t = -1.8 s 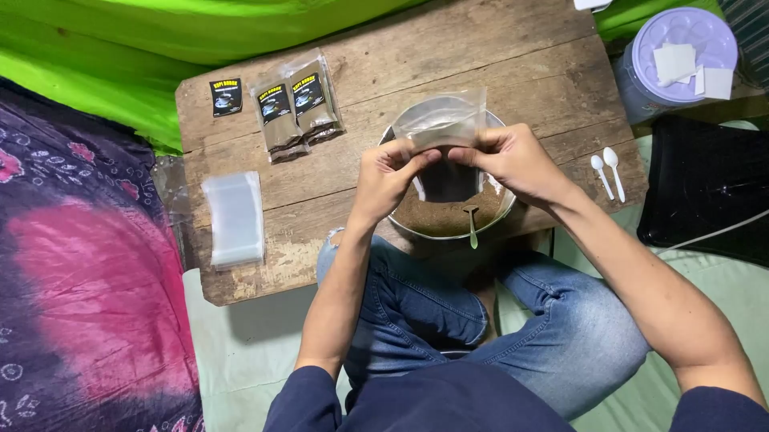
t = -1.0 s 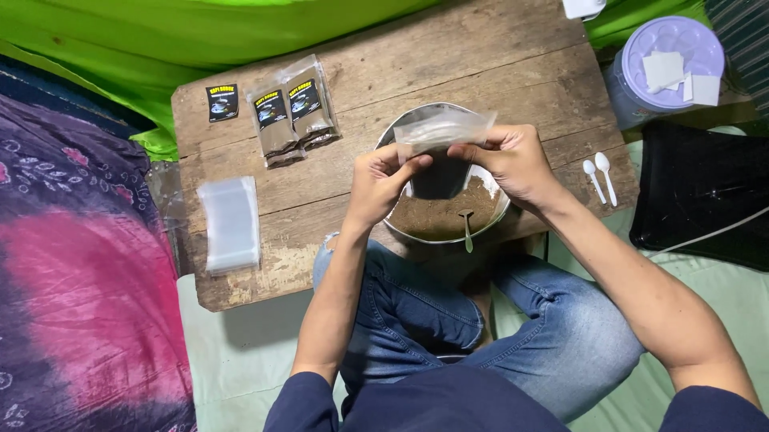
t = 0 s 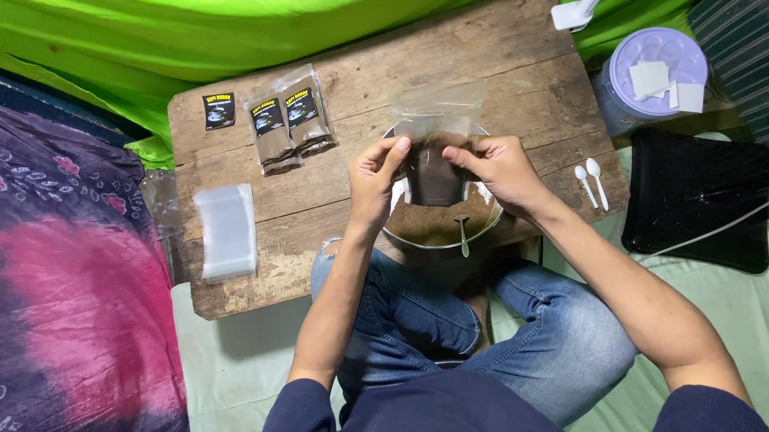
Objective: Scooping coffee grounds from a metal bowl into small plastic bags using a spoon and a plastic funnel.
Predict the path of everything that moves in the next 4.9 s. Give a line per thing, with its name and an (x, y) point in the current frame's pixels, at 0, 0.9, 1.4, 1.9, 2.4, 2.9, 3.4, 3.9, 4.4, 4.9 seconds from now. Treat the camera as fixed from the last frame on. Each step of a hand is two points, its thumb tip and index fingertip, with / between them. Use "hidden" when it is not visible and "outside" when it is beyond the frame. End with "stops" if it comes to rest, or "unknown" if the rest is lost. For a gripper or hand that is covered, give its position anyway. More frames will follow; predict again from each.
clear labeled pouch of coffee grounds: (436, 145) (428, 147) (428, 121) (443, 157) (438, 177) (431, 149) (422, 135) (416, 139) (412, 138) (417, 143)
left hand: (406, 143)/(411, 136) (436, 153)/(412, 122) (453, 198)/(433, 157) (450, 185)/(433, 129) (438, 174)/(434, 142) (440, 188)/(429, 151) (442, 181)/(433, 152) (439, 173)/(431, 152) (438, 169)/(430, 146) (430, 179)/(432, 157)
right hand: (447, 154)/(449, 159) (441, 182)/(441, 168) (432, 195)/(439, 125) (439, 182)/(439, 132) (436, 185)/(440, 121) (450, 168)/(445, 163) (455, 162)/(452, 143) (454, 167)/(462, 112) (466, 172)/(462, 97) (459, 162)/(461, 111)

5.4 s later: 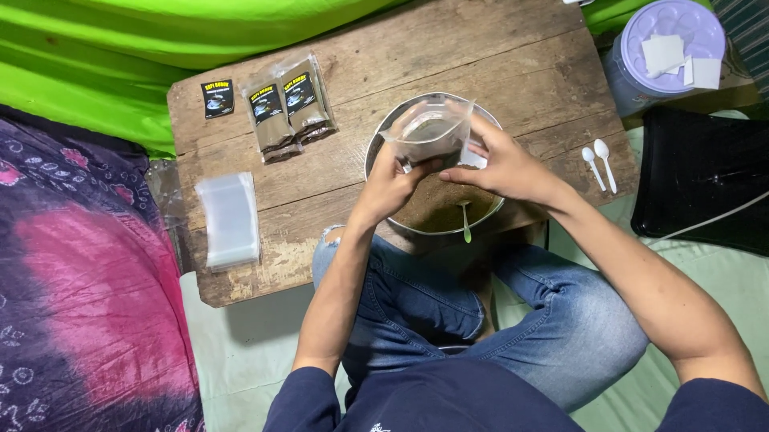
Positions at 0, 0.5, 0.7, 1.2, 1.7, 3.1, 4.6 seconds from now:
clear labeled pouch of coffee grounds: (431, 134) (427, 133) (428, 131) (438, 139) (429, 130) (445, 163) (434, 156)
left hand: (437, 165)/(430, 115) (444, 166)/(429, 132) (444, 166)/(426, 135) (434, 149)/(429, 134) (383, 127)/(387, 116) (445, 164)/(431, 132) (438, 154)/(430, 126)
right hand: (445, 177)/(445, 98) (444, 174)/(442, 165) (441, 182)/(440, 157) (464, 128)/(464, 119) (433, 185)/(439, 112) (442, 173)/(441, 111) (447, 149)/(432, 119)

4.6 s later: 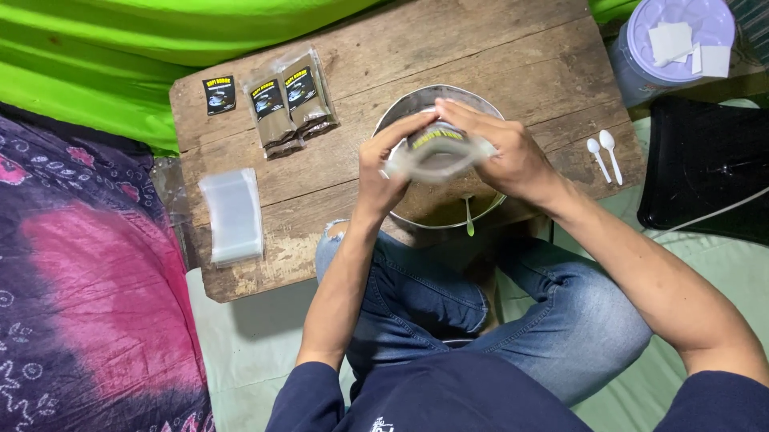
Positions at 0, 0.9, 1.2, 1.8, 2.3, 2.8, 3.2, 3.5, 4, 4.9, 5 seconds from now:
clear labeled pouch of coffee grounds: (439, 150) (424, 113) (423, 110) (435, 116) (443, 120) (442, 120) (443, 89) (439, 118) (438, 154) (444, 161) (444, 163)
left hand: (443, 148)/(435, 120) (442, 154)/(433, 141) (440, 155)/(428, 138) (442, 156)/(433, 139) (448, 158)/(437, 133) (436, 152)/(424, 145) (454, 167)/(416, 98) (452, 169)/(431, 120) (444, 158)/(419, 92) (447, 161)/(441, 125) (449, 168)/(443, 135)
right hand: (452, 143)/(437, 112) (443, 157)/(437, 100) (440, 159)/(436, 145) (450, 157)/(449, 141) (454, 146)/(453, 129) (454, 141)/(451, 130) (447, 165)/(455, 97) (443, 162)/(444, 141) (457, 144)/(437, 129) (459, 152)/(439, 124) (461, 150)/(437, 114)

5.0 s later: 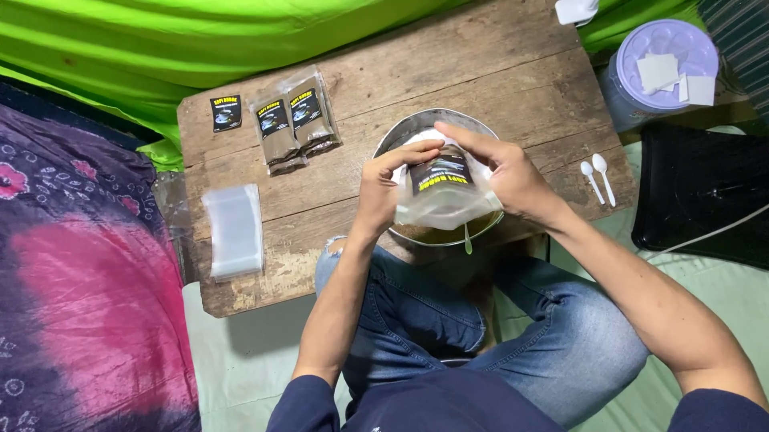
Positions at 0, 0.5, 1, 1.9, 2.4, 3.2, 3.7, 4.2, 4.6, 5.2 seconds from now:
clear labeled pouch of coffee grounds: (441, 180) (451, 167) (447, 167) (435, 152) (441, 149) (440, 149) (439, 141) (447, 129) (442, 186) (429, 176)
left hand: (446, 184)/(440, 154) (437, 182)/(442, 159) (430, 179)/(437, 175) (431, 176)/(437, 168) (429, 169)/(433, 161) (424, 156)/(424, 153) (412, 148)/(419, 137) (450, 173)/(419, 112) (442, 167)/(411, 109) (444, 174)/(438, 142)
right hand: (457, 168)/(434, 134) (446, 177)/(442, 154) (447, 179)/(442, 145) (454, 173)/(448, 164) (457, 159)/(454, 144) (454, 158)/(448, 134) (460, 143)/(456, 133) (474, 127)/(469, 119) (443, 187)/(431, 146) (450, 165)/(438, 141)

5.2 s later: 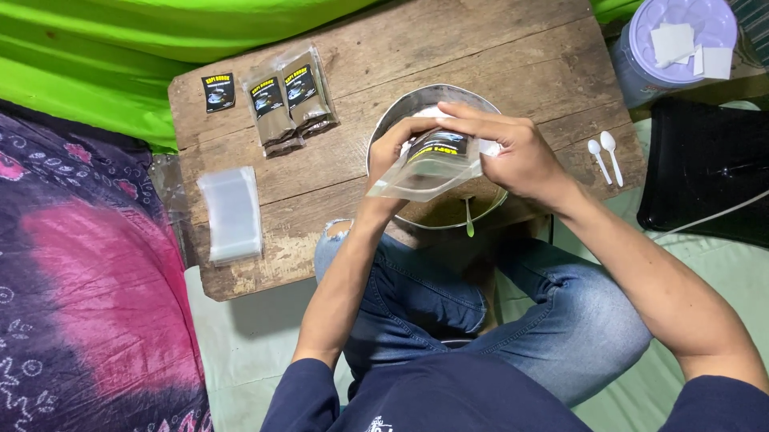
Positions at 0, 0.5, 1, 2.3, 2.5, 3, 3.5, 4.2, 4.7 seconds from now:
clear labeled pouch of coffee grounds: (433, 158) (442, 88) (435, 136) (427, 108) (427, 109) (443, 93) (428, 121) (422, 115) (424, 114)
left hand: (448, 156)/(441, 123) (444, 161)/(429, 126) (436, 144)/(431, 121) (434, 150)/(428, 125) (432, 151)/(428, 126) (448, 152)/(432, 126) (457, 171)/(452, 134) (443, 154)/(435, 128) (444, 155)/(436, 126)
right hand: (454, 147)/(441, 121) (453, 160)/(455, 137) (447, 177)/(451, 94) (473, 141)/(480, 69) (469, 159)/(471, 69) (440, 180)/(474, 68) (454, 156)/(459, 71) (465, 155)/(466, 74) (472, 162)/(467, 66)

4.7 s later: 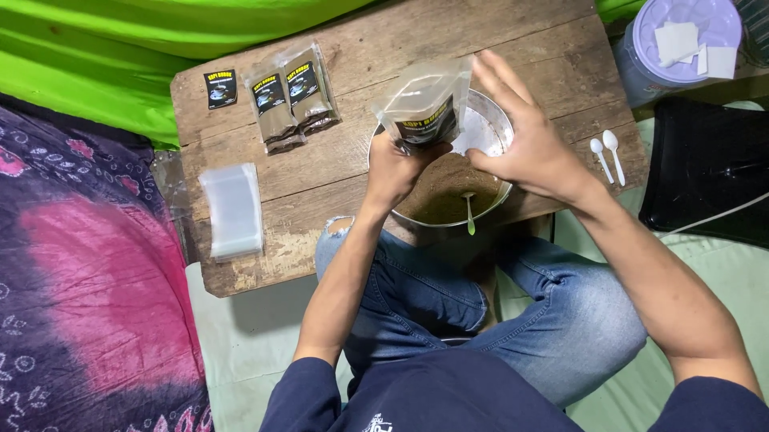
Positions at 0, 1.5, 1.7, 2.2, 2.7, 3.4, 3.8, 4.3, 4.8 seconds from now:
clear labeled pouch of coffee grounds: (427, 109) (429, 115) (461, 115) (479, 103) (471, 109) (437, 127) (396, 110) (369, 112) (378, 116)
small metal spoon: (470, 212) (470, 212) (470, 212) (470, 212) (470, 212) (470, 212) (470, 212) (470, 212) (450, 198)
left hand: (446, 150)/(438, 121) (448, 153)/(431, 101) (459, 159)/(415, 90) (427, 133)/(399, 92) (448, 146)/(373, 75) (492, 166)/(398, 87) (425, 127)/(391, 77) (407, 120)/(367, 82) (419, 120)/(368, 78)
right hand: (475, 157)/(470, 59) (464, 157)/(474, 62) (451, 157)/(452, 133) (473, 139)/(469, 118) (467, 144)/(462, 124) (458, 184)/(456, 157) (456, 216)/(440, 166) (459, 237)/(456, 215) (461, 225)/(452, 213)

